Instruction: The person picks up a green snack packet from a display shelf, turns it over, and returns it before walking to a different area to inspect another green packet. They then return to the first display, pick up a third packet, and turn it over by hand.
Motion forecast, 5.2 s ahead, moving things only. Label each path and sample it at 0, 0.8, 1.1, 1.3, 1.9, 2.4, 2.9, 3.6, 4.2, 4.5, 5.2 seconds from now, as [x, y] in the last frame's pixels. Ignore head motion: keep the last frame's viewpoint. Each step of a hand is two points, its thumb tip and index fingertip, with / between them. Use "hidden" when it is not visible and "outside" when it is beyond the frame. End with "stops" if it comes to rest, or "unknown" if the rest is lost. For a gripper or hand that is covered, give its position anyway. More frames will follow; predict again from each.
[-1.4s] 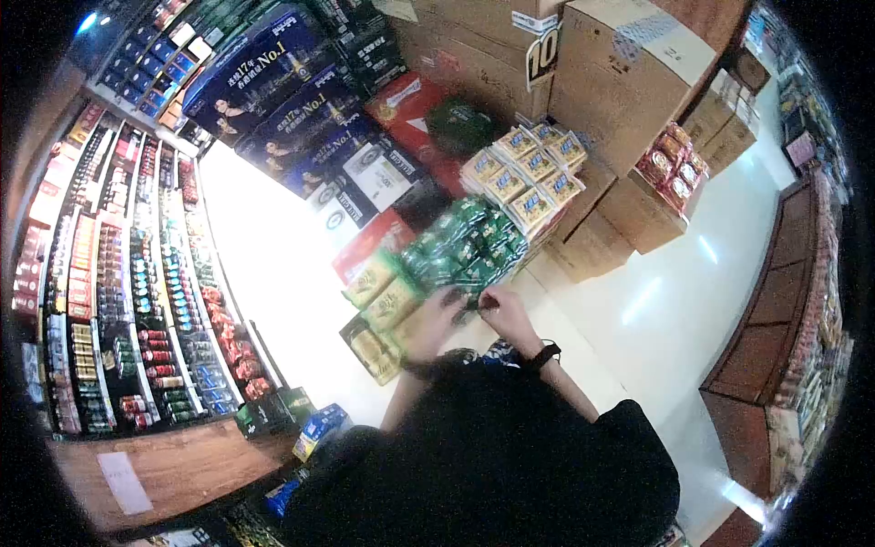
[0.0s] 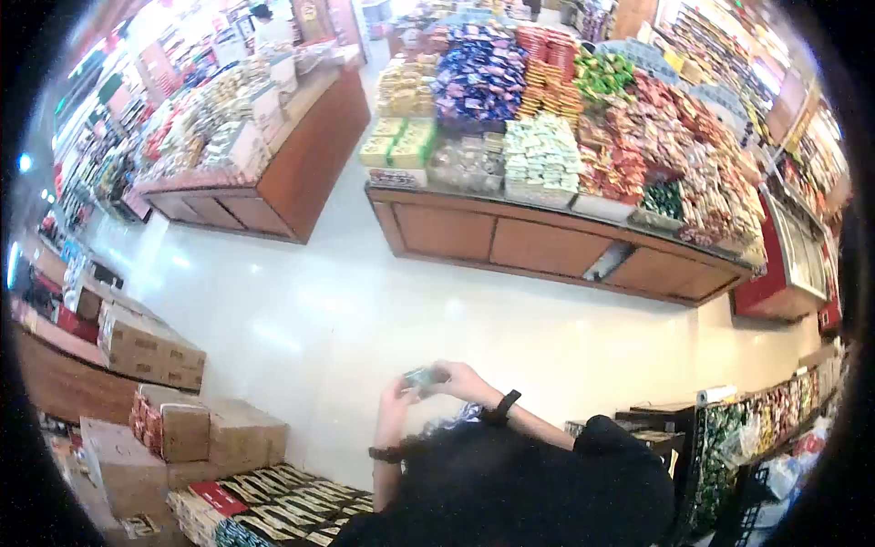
small green snack packet: [425, 376] [586, 282] [626, 236] [642, 231] [660, 211] [662, 204] hidden hidden hidden hidden hidden
left hand: [420, 390]/[418, 378] [578, 286]/[579, 282] [622, 236]/[621, 235] [638, 229]/[639, 230] [658, 204]/[657, 207] [658, 208]/[655, 210] [659, 209]/[655, 211] [626, 205]/[619, 204] [542, 329]/[532, 329] [510, 367]/[502, 365] [371, 465]/[366, 460]
right hand: [429, 388]/[431, 378] [585, 288]/[592, 286] [627, 241]/[630, 240] [642, 238]/[644, 238] [659, 217]/[663, 218] [667, 199]/[666, 202] [659, 204]/[658, 207] [620, 208]/[614, 206] [552, 294]/[545, 300] [508, 340]/[502, 347] [349, 438]/[349, 444]

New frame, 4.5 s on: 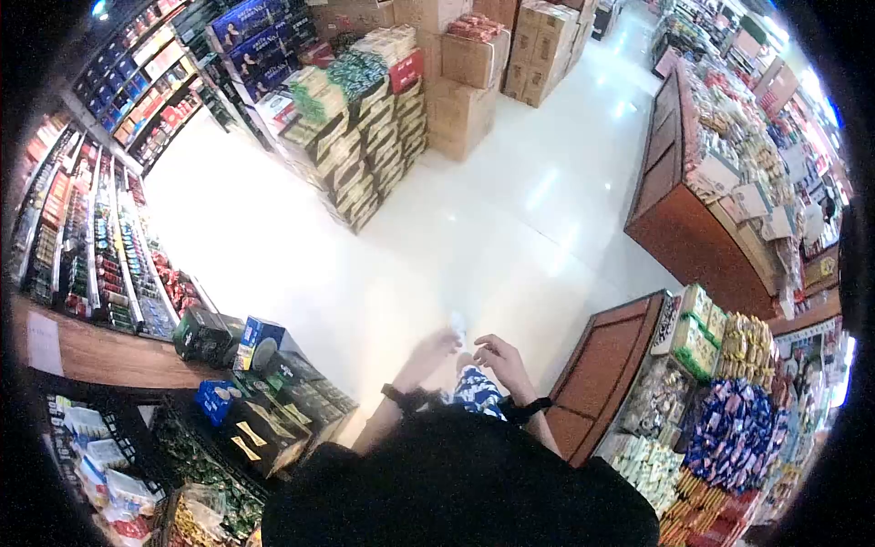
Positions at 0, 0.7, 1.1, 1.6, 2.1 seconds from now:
left hand: [454, 341]/[459, 338] [415, 183]/[420, 183] [387, 120]/[391, 119] [361, 107]/[364, 106] [349, 78]/[351, 77]
right hand: [481, 353]/[476, 345] [445, 177]/[440, 176] [408, 118]/[404, 119] [378, 96]/[376, 97] [362, 75]/[360, 76]

